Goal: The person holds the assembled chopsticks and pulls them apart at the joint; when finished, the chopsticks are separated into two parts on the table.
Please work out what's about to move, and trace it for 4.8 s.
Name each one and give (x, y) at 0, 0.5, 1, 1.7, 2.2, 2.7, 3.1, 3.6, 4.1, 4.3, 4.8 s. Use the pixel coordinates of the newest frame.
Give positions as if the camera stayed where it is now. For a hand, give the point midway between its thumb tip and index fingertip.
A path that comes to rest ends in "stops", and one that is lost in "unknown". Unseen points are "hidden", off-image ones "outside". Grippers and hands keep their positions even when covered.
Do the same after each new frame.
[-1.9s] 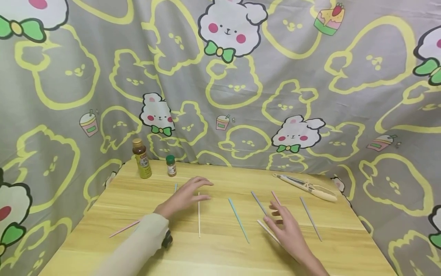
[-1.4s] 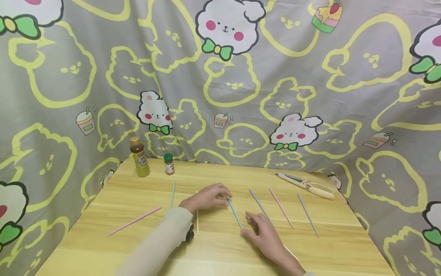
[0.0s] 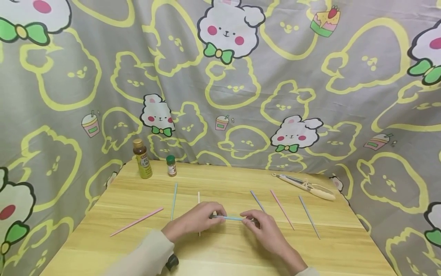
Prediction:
blue chopstick handle half: (219, 217) (220, 220) (220, 223) (189, 197) (206, 183) (213, 181) stops
blue chopstick tip half: (240, 219) (241, 223) (241, 224) (272, 201) (255, 184) (246, 182) (241, 185) stops
blue chopstick tip half: (173, 212) (173, 212) (173, 212) (173, 212) (173, 212) (173, 212) (173, 212) (173, 212) (173, 212) (174, 212) (184, 203)
left hand: (226, 222) (228, 224) (218, 224) (191, 199) (206, 184) (213, 182) (213, 185) (213, 185) (188, 181) (177, 183) (171, 193)
right hand: (241, 221) (240, 226) (245, 227) (270, 202) (254, 187) (246, 183) (241, 186) stops

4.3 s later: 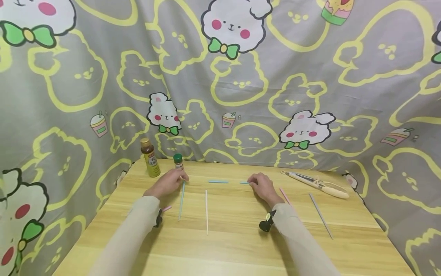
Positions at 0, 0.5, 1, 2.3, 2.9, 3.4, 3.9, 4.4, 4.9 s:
blue chopstick handle half: (183, 191) (179, 191) (176, 192) (225, 211) (226, 213) (186, 198) (200, 189) (218, 182) (220, 184)
blue chopstick tip half: (181, 212) (191, 203) (194, 195) (243, 211) (245, 214) (262, 198) (277, 185) (258, 182) (251, 186)
left hand: (185, 182) (179, 192) (169, 192) (225, 212) (226, 218) (188, 202) (200, 191) (217, 183) (219, 186)
right hand: (250, 185) (250, 184) (250, 181) (237, 214) (241, 218) unknown

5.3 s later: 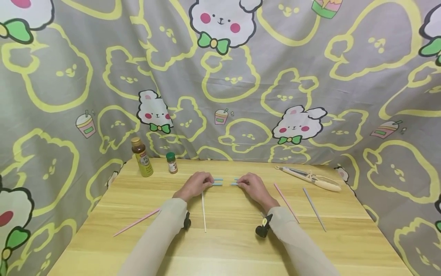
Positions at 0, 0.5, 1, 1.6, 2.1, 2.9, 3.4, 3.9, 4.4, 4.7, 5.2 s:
white chopstick handle half: (203, 200) (203, 200) (203, 200) (201, 206) (208, 211) (215, 221) (214, 224) (176, 203) (190, 196) (199, 192) (207, 191)
white chopstick tip half: (205, 222) (205, 222) (205, 221) (218, 217) (226, 215) (236, 221) (235, 223) (287, 207) (268, 197) (254, 194) (244, 192)
left hand: (213, 185) (212, 187) (207, 188) (200, 206) (207, 212) (220, 221) (220, 225) (179, 205) (191, 198) (198, 194) (207, 193)
right hand: (239, 185) (238, 187) (238, 187) (239, 182) (219, 206) (232, 223) (236, 226) (284, 209) (267, 198) (253, 195) (243, 193)

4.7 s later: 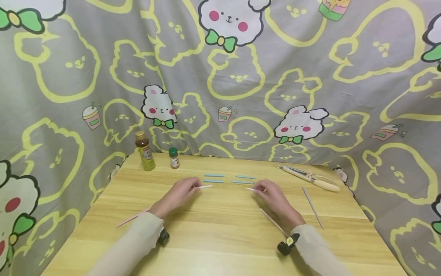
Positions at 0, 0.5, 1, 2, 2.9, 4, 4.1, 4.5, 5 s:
white chopstick handle half: (203, 187) (210, 186) (213, 188) (215, 188) stops
white chopstick tip half: (256, 191) (246, 189) stops
white chopstick handle half: (271, 219) (271, 219) (271, 219) (271, 219) (265, 220) (230, 208) (231, 208) (228, 210) (196, 199)
white chopstick tip half: (285, 234) (285, 234) (285, 234) (285, 234) (288, 230) (252, 212) (252, 212) (249, 213) (253, 204)
left hand: (201, 190) (209, 189) (212, 189) (212, 190) (212, 189) (234, 213) (234, 213) (231, 215) (201, 202)
right hand: (254, 192) (244, 190) (240, 191) (269, 204) (277, 228) (245, 213) stops

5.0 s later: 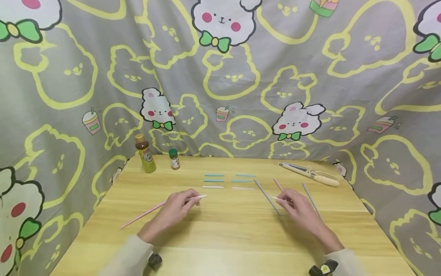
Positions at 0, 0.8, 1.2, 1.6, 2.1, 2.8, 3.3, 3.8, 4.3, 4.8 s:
white chopstick handle half: (196, 198) (208, 193) (211, 194) (213, 194) (213, 194) (214, 195) (214, 195) (215, 196) stops
white chopstick tip half: (250, 202) (255, 191) (244, 193) (240, 194) stops
purple chopstick handle half: (260, 189) (260, 189) (260, 189) (260, 189) (260, 189) (265, 188) (256, 182) (227, 205) (220, 211) (222, 212)
purple chopstick tip half: (274, 207) hidden hidden hidden hidden (277, 202) (269, 194) (247, 203) (242, 207) (242, 207)
left hand: (201, 201) (210, 195) (213, 196) (214, 197) (214, 196) (214, 197) (214, 196) (224, 194) (224, 210) (223, 210)

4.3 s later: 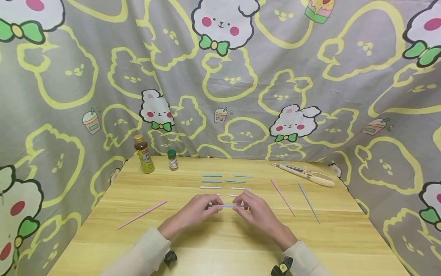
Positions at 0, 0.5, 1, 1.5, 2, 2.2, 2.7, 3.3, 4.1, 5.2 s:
purple chopstick handle half: (220, 205) (221, 206) (199, 200) (208, 202) (211, 201) (211, 201) (211, 202) (211, 201) (211, 202) hidden
purple chopstick tip half: (240, 206) (240, 206) (258, 198) (242, 202) (238, 202) (238, 202) (239, 203) (239, 203) (239, 203) hidden
purple chopstick: (309, 203) (309, 203) (309, 203) (309, 203) (309, 203) (309, 203) (309, 203) (309, 203) (302, 191) (230, 201)
left hand: (223, 209) (221, 210) (204, 202) (212, 205) (215, 204) (215, 204) (215, 204) (215, 204) (215, 204) (218, 198)
right hand: (234, 208) (238, 209) (255, 201) (239, 204) (235, 204) (236, 203) (274, 196) (313, 205) (305, 192) (234, 203)

